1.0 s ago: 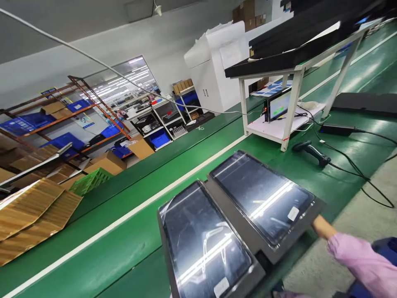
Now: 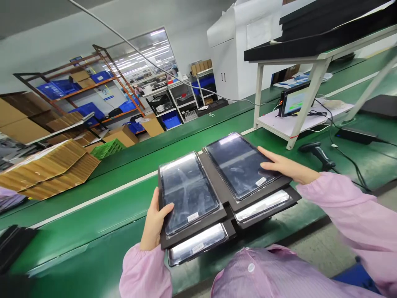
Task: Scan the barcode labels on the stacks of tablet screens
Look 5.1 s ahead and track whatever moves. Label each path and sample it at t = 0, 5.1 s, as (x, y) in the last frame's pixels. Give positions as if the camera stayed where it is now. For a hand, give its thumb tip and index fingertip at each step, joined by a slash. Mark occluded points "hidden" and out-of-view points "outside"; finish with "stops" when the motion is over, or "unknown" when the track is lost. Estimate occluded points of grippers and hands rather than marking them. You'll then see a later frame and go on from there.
stack of black foam trays with tablet screens: (220, 195) (214, 187)
left hand: (169, 199)/(155, 186) (157, 196)/(158, 196)
right hand: (261, 159)/(256, 147) (262, 150)/(250, 154)

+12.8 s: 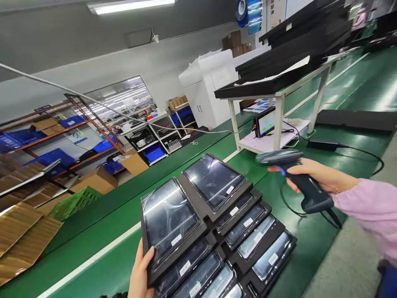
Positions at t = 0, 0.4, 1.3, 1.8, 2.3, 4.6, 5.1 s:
stack of black foam trays with tablet screens: (208, 228) (206, 233) (199, 239) (205, 247) (208, 242) (206, 237) (210, 235)
black handheld barcode scanner: (298, 176) (273, 193) (211, 276) (201, 289) outside hidden outside
left hand: (154, 247)/(149, 233) (156, 244)/(152, 230) (155, 246)/(154, 232) (156, 248)/(153, 232) (157, 249)/(154, 232) (159, 247)/(156, 231) (160, 248)/(158, 233)
right hand: (284, 172)/(275, 172) (254, 197)/(256, 189) (192, 268)/(196, 255) (182, 275)/(186, 272) outside/(202, 293) unknown

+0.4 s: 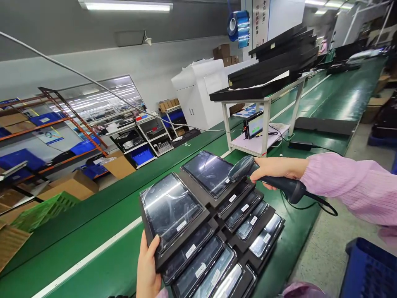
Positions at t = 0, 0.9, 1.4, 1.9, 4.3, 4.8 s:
stack of black foam trays with tablet screens: (205, 223) (198, 229) (204, 237) (206, 232) (204, 227) (208, 225)
black handheld barcode scanner: (265, 176) (220, 244) (213, 253) (233, 283) hidden outside
right hand: (250, 181)/(252, 175) (202, 240)/(204, 229) (194, 246)/(197, 243) (208, 275)/(210, 263) unknown

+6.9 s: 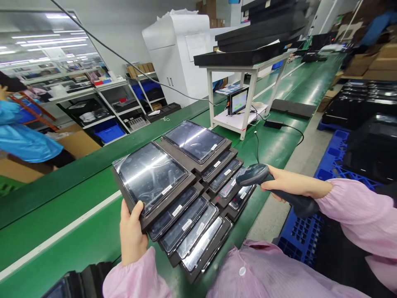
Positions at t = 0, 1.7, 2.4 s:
black handheld barcode scanner: (276, 185) (258, 272) (262, 162)
right hand: (262, 189)/(257, 179) (242, 277)/(229, 235) (252, 160)/(252, 155)

